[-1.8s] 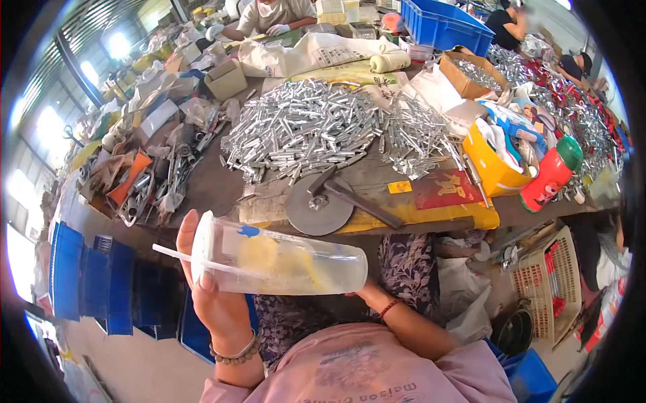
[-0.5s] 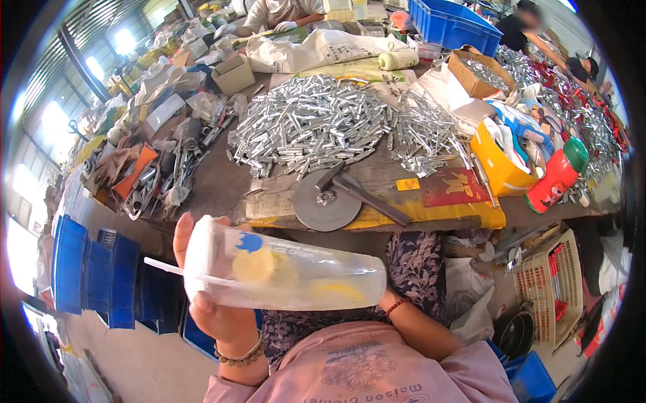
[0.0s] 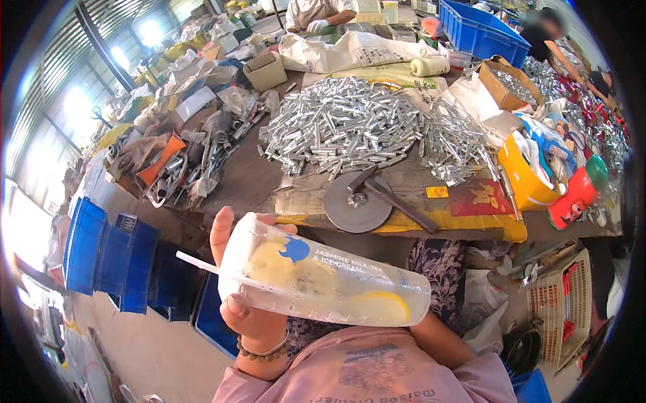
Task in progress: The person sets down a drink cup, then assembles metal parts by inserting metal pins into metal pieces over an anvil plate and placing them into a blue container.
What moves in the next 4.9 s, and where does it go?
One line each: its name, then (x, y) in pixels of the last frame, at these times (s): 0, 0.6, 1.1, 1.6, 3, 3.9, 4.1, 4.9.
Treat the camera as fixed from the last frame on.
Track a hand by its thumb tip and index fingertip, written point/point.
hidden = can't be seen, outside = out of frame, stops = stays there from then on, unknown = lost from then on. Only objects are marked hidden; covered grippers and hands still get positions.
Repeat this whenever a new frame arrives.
clear plastic lemon drink cup with straw: (321, 280) (321, 286) (331, 281) (342, 277) (354, 278) (405, 317) (412, 306) (419, 305)
left hand: (236, 299)/(225, 208) (238, 306)/(226, 210) (255, 279)/(251, 217) (276, 266)/(272, 221) (300, 271)/(280, 215) (399, 390)/(402, 371) outside/(407, 400) outside
right hand: (372, 275)/(372, 266) (375, 279)/(372, 271) (371, 276)/(370, 266) (367, 276)/(365, 269) (365, 278)/(362, 268) (366, 272)/(366, 268) (362, 270)/(366, 267) (356, 273)/(360, 268)

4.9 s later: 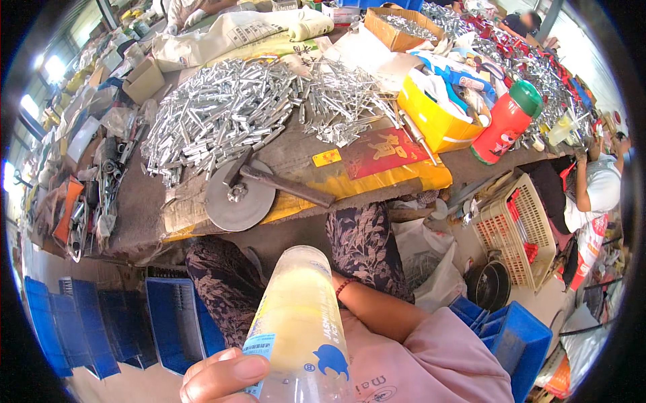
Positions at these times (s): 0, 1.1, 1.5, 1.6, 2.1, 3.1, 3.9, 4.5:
clear plastic lemon drink cup with straw: (301, 327) (302, 341) (296, 339) (296, 340) (293, 339) (259, 335) (220, 290) (214, 286)
white tissue: (434, 91) (434, 91) (434, 91) (434, 91) (434, 91) (434, 91) (271, 250) (240, 274)
left hand: outside (343, 399)/(268, 349) outside/(261, 350) (338, 402)/(258, 348) outside/(256, 350) (303, 384)/(204, 334) (250, 315)/(145, 253) (232, 302)/(146, 247)
right hand: (283, 261)/(287, 255) (288, 258)/(297, 240) (294, 260)/(304, 236) (291, 266)/(299, 242) (299, 267)/(296, 238) (413, 129)/(414, 118) (315, 252)/(300, 233) (276, 274)/(234, 248)

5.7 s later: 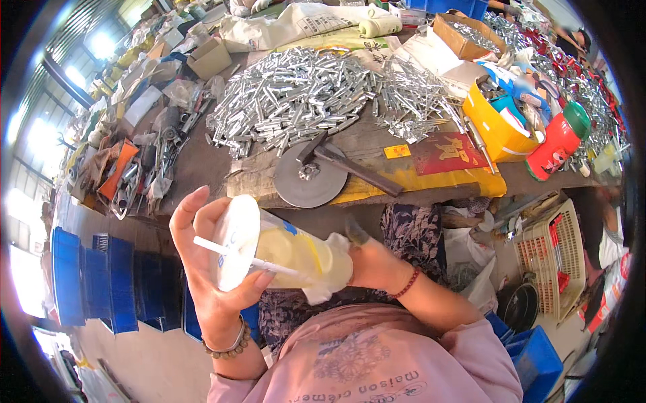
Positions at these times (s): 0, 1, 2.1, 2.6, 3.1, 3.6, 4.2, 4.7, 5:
clear plastic lemon drink cup with straw: (281, 252) (287, 263) (283, 260) (317, 304) (327, 300) (307, 287) (294, 261) (346, 319) (349, 307)
white tissue: (333, 267) (351, 243) (332, 277) (340, 270) (348, 263) (356, 255) hidden hidden hidden
left hand: (272, 274)/(197, 190) (308, 292)/(193, 227) (305, 278)/(191, 214) (345, 325)/(263, 297) (363, 334)/(286, 263) (344, 336)/(221, 244) (328, 282)/(204, 216) (296, 368)/(285, 291) outside
right hand: (343, 231)/(307, 245) (352, 230)/(344, 221) (314, 269)/(293, 255) (332, 254)/(300, 250) (360, 241)/(322, 220) (334, 275)/(325, 239) (310, 294)/(327, 257) (331, 272)/(330, 263) (331, 266)/(333, 262)

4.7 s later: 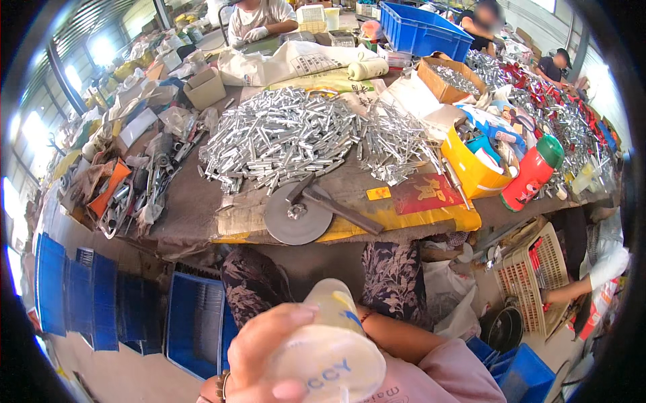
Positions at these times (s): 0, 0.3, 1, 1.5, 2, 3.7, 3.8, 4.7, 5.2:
clear plastic lemon drink cup with straw: (329, 343) (331, 330) (343, 317) (334, 323) (320, 334) (330, 333) (344, 337) (343, 332) (338, 335)
left hand: (288, 384)/(274, 321) outside (377, 398)/outside (378, 385)/outside (346, 354)/(280, 332) (361, 353)/(310, 329) (370, 360)/(335, 343) (372, 377)/(346, 371) (364, 362)/(334, 359)
right hand: (312, 306)/(310, 298) (311, 301)/(313, 297) (311, 300)/(310, 294) (311, 298)/(313, 292) (321, 296)/(322, 283) (318, 301)/(317, 296) (316, 301)/(317, 299) (314, 303)/(311, 298) (314, 302)/(314, 305)

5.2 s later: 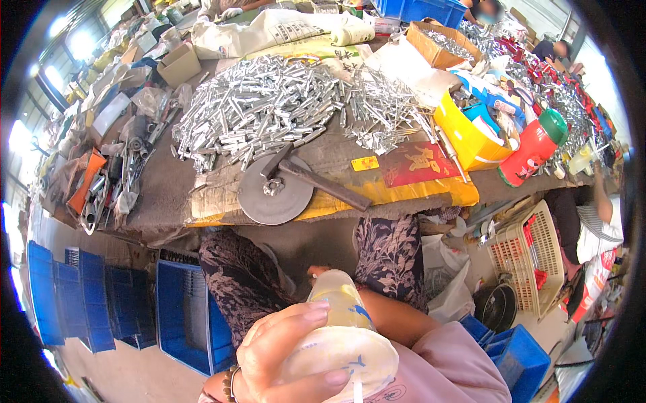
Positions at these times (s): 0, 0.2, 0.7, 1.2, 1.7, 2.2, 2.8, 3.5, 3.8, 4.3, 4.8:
left hand: (368, 362)/(335, 369) (376, 368)/(348, 372) (362, 365)/(334, 367) (369, 370)/(332, 366) (357, 370)/(329, 369) (365, 373)/(330, 368) (376, 365)/(329, 366) (376, 370)/(338, 364) (379, 365)/(343, 360) (367, 372)/(340, 362) (369, 371)/(346, 364)
right hand: (308, 278)/(308, 282) (310, 276)/(310, 279) (309, 277)/(310, 280) (310, 278)/(310, 278) (309, 278)/(311, 278) (310, 279)/(311, 280) (309, 281)/(311, 280) (313, 273)/(306, 268) (311, 276)/(308, 272) (310, 271)/(310, 263) (307, 271)/(308, 262)

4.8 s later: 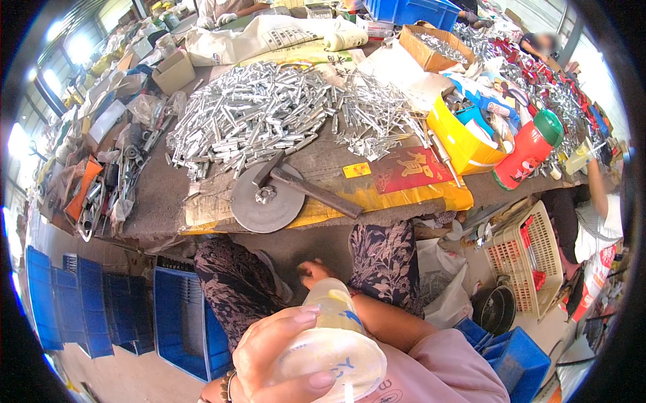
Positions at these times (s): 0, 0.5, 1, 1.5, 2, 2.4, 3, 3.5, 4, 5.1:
clear plastic lemon drink cup with straw: (330, 341) (336, 339) (338, 337) (337, 338) (341, 338) (341, 343) (339, 342) (337, 342) (343, 344) (343, 337)
white tissue: hidden (305, 280) (304, 285) (304, 288) (305, 288) (305, 291) (305, 290) (305, 292) stops
left hand: (358, 378)/(329, 372) (355, 382)/(337, 383) outside/(332, 398) outside (371, 399)/outside (369, 390)/(331, 400) unknown
right hand: (301, 278)/(302, 269) (304, 281)/(296, 274) (301, 284)/(302, 285) (302, 291)/(294, 281) (301, 289)/(295, 281) (304, 290)/(298, 283) (305, 289)/(298, 282) (306, 290)/(299, 285) (306, 288)/(299, 281) (306, 294)/(297, 291)

